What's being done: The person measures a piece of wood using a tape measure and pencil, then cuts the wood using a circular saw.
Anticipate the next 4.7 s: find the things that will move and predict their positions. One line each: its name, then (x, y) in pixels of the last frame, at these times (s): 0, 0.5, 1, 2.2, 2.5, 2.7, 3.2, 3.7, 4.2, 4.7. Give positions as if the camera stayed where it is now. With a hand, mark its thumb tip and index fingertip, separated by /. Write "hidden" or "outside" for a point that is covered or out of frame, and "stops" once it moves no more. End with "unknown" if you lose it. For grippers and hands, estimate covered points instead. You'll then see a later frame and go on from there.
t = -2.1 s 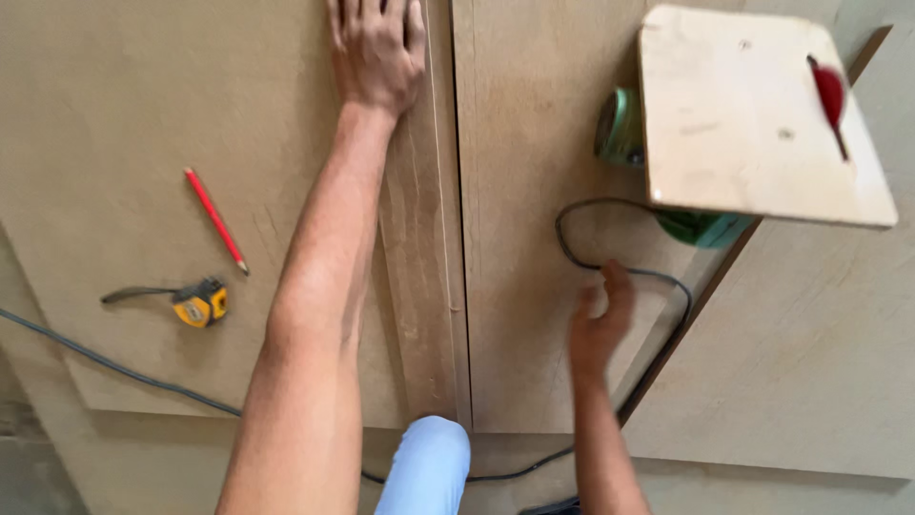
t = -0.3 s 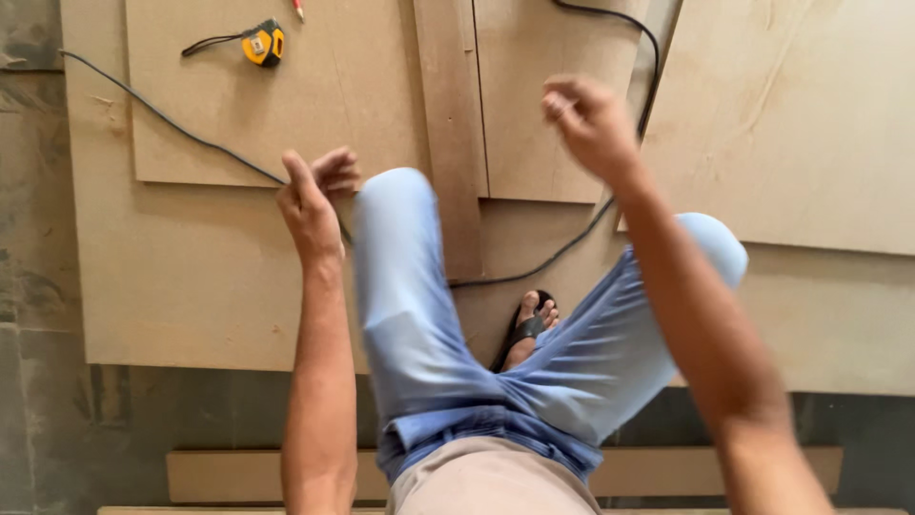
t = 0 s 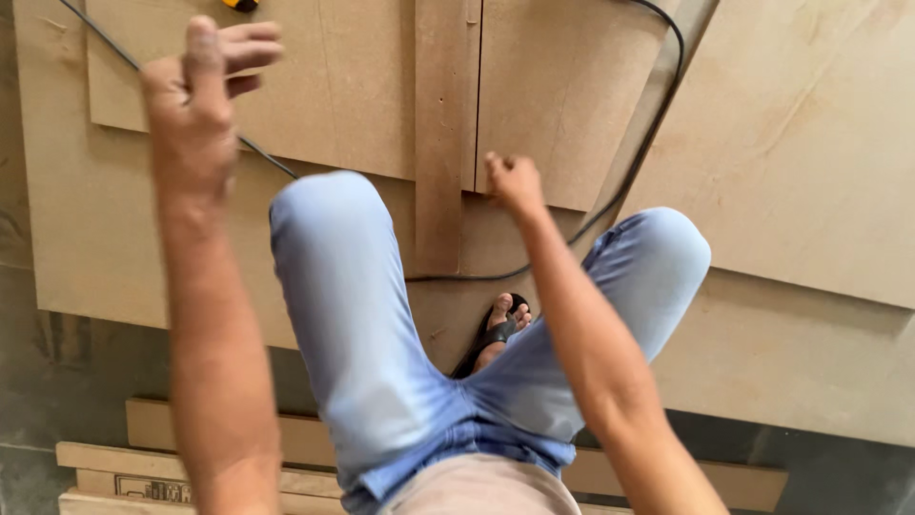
large MDF board: (315, 86) (315, 86) (319, 56) outside outside outside outside outside stops
narrow MDF strip with holes: (443, 129) (500, 119) (606, 93) (680, 48) stops
left hand: (199, 35)/(270, 56) (389, 202)/(398, 205) (335, 192)/(330, 186) (258, 64)/(279, 68) (225, 45)/(250, 54) (208, 47)/(227, 58) (202, 65)/(237, 88) (238, 76)/(263, 93) outside outside
right hand: (490, 160)/(492, 177) (527, 226)/(526, 264) (619, 184)/(622, 210) (513, 124)/(514, 123) (478, 114)/(481, 107) (454, 115)/(458, 106) (439, 121)/(437, 109) (418, 84)/(428, 77) outside outside

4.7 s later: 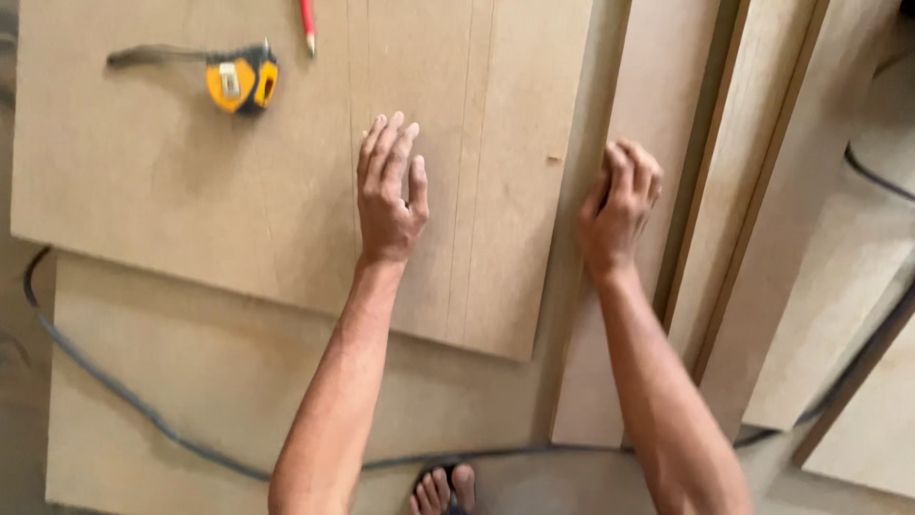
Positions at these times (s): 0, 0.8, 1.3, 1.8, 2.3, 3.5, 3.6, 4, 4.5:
narrow MDF strip with holes: (793, 215) (793, 215) (793, 215) (793, 215) (793, 215) (634, 275) (614, 264) (512, 221) (462, 59)
left hand: (414, 160)/(412, 129) (414, 273)/(400, 240) (404, 248)/(387, 209) (405, 216)/(391, 183) (559, 418)/(582, 386) (586, 429)/(587, 393) (579, 431)/(579, 399) (515, 436)/(521, 425) (475, 457)/(449, 423)
right hand: (605, 172)/(610, 146) (564, 294)/(586, 271) (571, 265)/(594, 240) (562, 235)/(578, 205) (611, 395)/(619, 369) (606, 431)/(680, 416) (596, 436)/(666, 415) (558, 453)/(599, 420) (657, 431)/(678, 393)

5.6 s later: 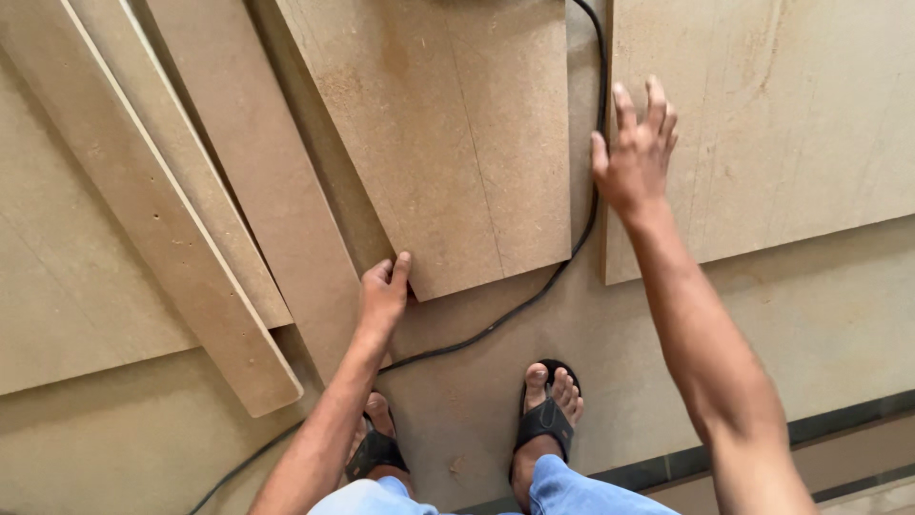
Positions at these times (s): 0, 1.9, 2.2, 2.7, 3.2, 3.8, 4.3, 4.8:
green circular saw with wooden base: hidden outside (736, 39) (827, 121) stops
rectangular MDF panel with green spot: (450, 136) (464, 113) (464, 113) (464, 113) (468, 124) (454, 100) (466, 89) (451, 50)
left hand: (406, 252)/(410, 276) (318, 90)/(294, 48) (300, 64)/(272, 23) (420, 237)/(378, 209) (398, 217)/(398, 203) (366, 196)/(375, 201) (443, 194)/(406, 166) (411, 161)/(345, 101)
right hand: (594, 135)/(618, 86) outside (628, 155)/(645, 124) (598, 202)/(613, 163) (561, 205)/(579, 174) (564, 186)/(564, 197) (528, 176)/(503, 191) (489, 164)/(462, 172)

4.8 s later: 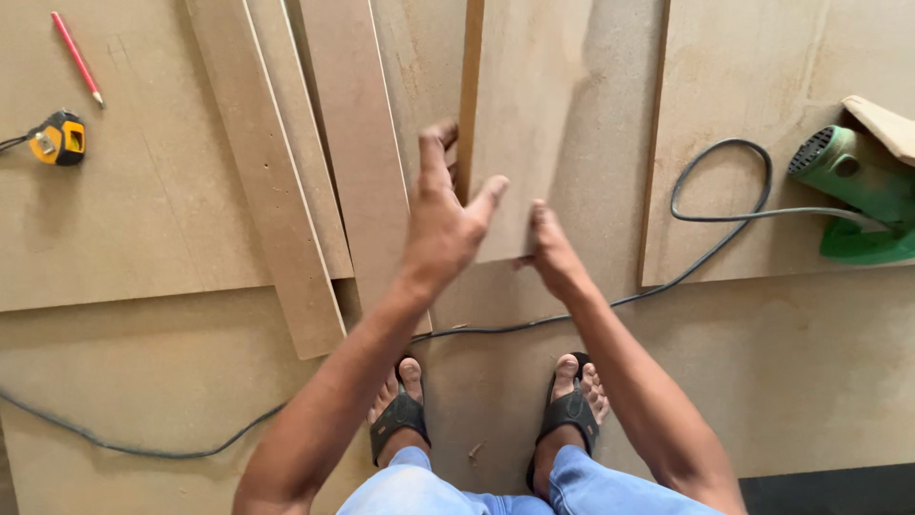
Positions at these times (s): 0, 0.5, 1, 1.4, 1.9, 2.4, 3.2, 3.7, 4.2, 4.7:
smooth pinkish MDF strip: (357, 157) (357, 157) (357, 157) (357, 157) (357, 157) outside outside (471, 112) (488, 255) (496, 257)
rectangular MDF panel with green spot: (522, 114) outside outside (602, 50) (537, 80) (513, 119) (590, 144) (488, 86) (481, 126) (527, 134)
left hand: (500, 179)/(460, 126) (185, 8)/outside outside (403, 44)/(407, 66) (365, 68)/(371, 110) (361, 86)/(354, 43) (472, 63)/(454, 36) (355, 128)/(361, 168) (349, 104)/(352, 148) (385, 114)/(394, 148)
right hand: (545, 207)/(518, 212) outside outside outside/(844, 43) outside/(719, 62) (677, 99)/(650, 144) (743, 163)/(713, 192) (632, 45)/(640, 95) (481, 281)/(515, 225) (474, 301)/(488, 259)

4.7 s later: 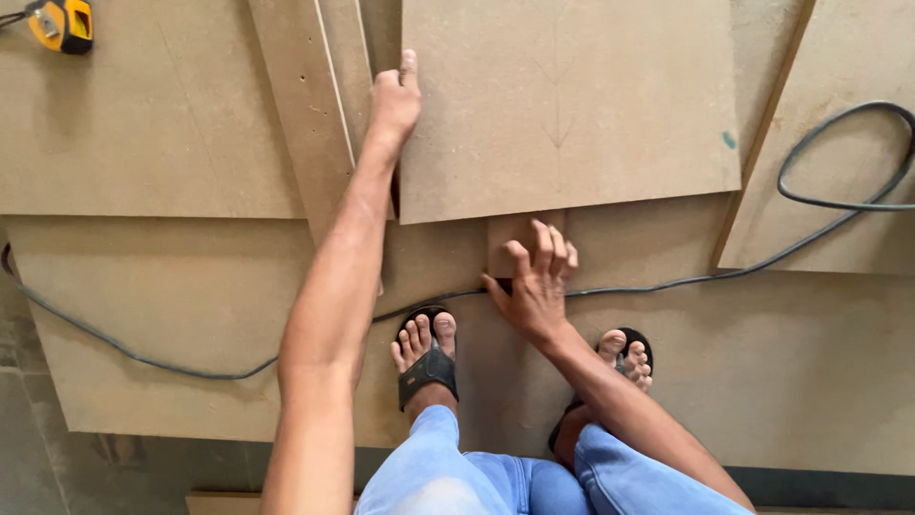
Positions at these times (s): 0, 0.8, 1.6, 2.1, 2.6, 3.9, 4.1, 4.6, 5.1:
large MDF board: (150, 114) (150, 114) (150, 114) (89, 44) (217, 2) stops
narrow MDF strip with holes: (315, 122) (315, 122) (290, 32) (206, 131) (243, 80) stops
smooth pinkish MDF strip: (515, 236) (564, 213) (564, 213) (564, 213) (564, 213) (568, 174) (582, 180) stops
rectangular MDF panel with green spot: (568, 100) (527, 54) (536, 47) (536, 47) outside (513, 39) (517, 25) stops
left hand: (406, 50)/(410, 91) (367, 33)/(366, 69) (383, 105)/(343, 64) (267, 83)/(238, 61) (410, 91)/(408, 126) (361, 85)/(358, 114) (362, 88)/(358, 116) (359, 88)/(355, 115) (355, 79)/(353, 107)
right hand: (486, 279)/(508, 242) (558, 241)/(617, 213) (556, 232)/(571, 197) (630, 170)/(656, 137) (696, 54)/(715, 69) (542, 226)/(581, 167) (600, 179)/(672, 120) (614, 164)/(661, 104) (613, 164)/(662, 101)

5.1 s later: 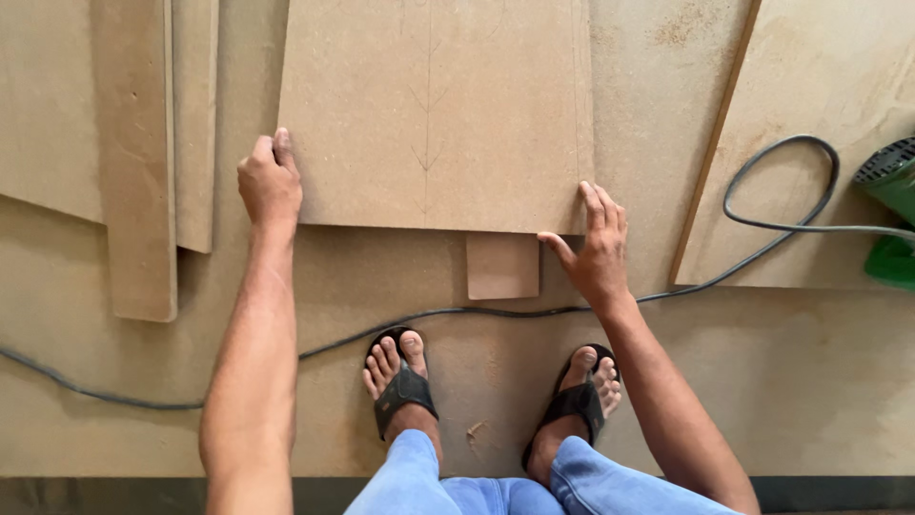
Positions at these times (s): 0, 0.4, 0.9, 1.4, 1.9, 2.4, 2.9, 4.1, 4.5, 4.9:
yellow tape measure: outside outside outside outside outside outside outside (352, 284) (205, 314) (201, 295)
red pencil: hidden hidden hidden hidden hidden outside (6, 44) (570, 221) (648, 238) (619, 264)
rectangular MDF panel with green spot: (439, 114) (439, 124) (437, 139) (415, 127) stops
left hand: (285, 130)/(284, 156) (289, 126)/(288, 154) (281, 123)/(283, 152) (257, 139)/(236, 124) (98, 138)/(50, 118) (149, 150)/(99, 134) (159, 139)/(109, 122) (381, 285)/(349, 240) (230, 304)/(211, 270) (210, 289)/(192, 266)
right hand: (541, 237)/(587, 184) (546, 231)/(591, 175) (592, 212)/(595, 191) (588, 147)/(593, 120) (219, 65)/(167, 6) outside (44, 79)/(28, 42) (560, 238)/(558, 229) (628, 249)/(625, 252) (603, 270)/(601, 271)

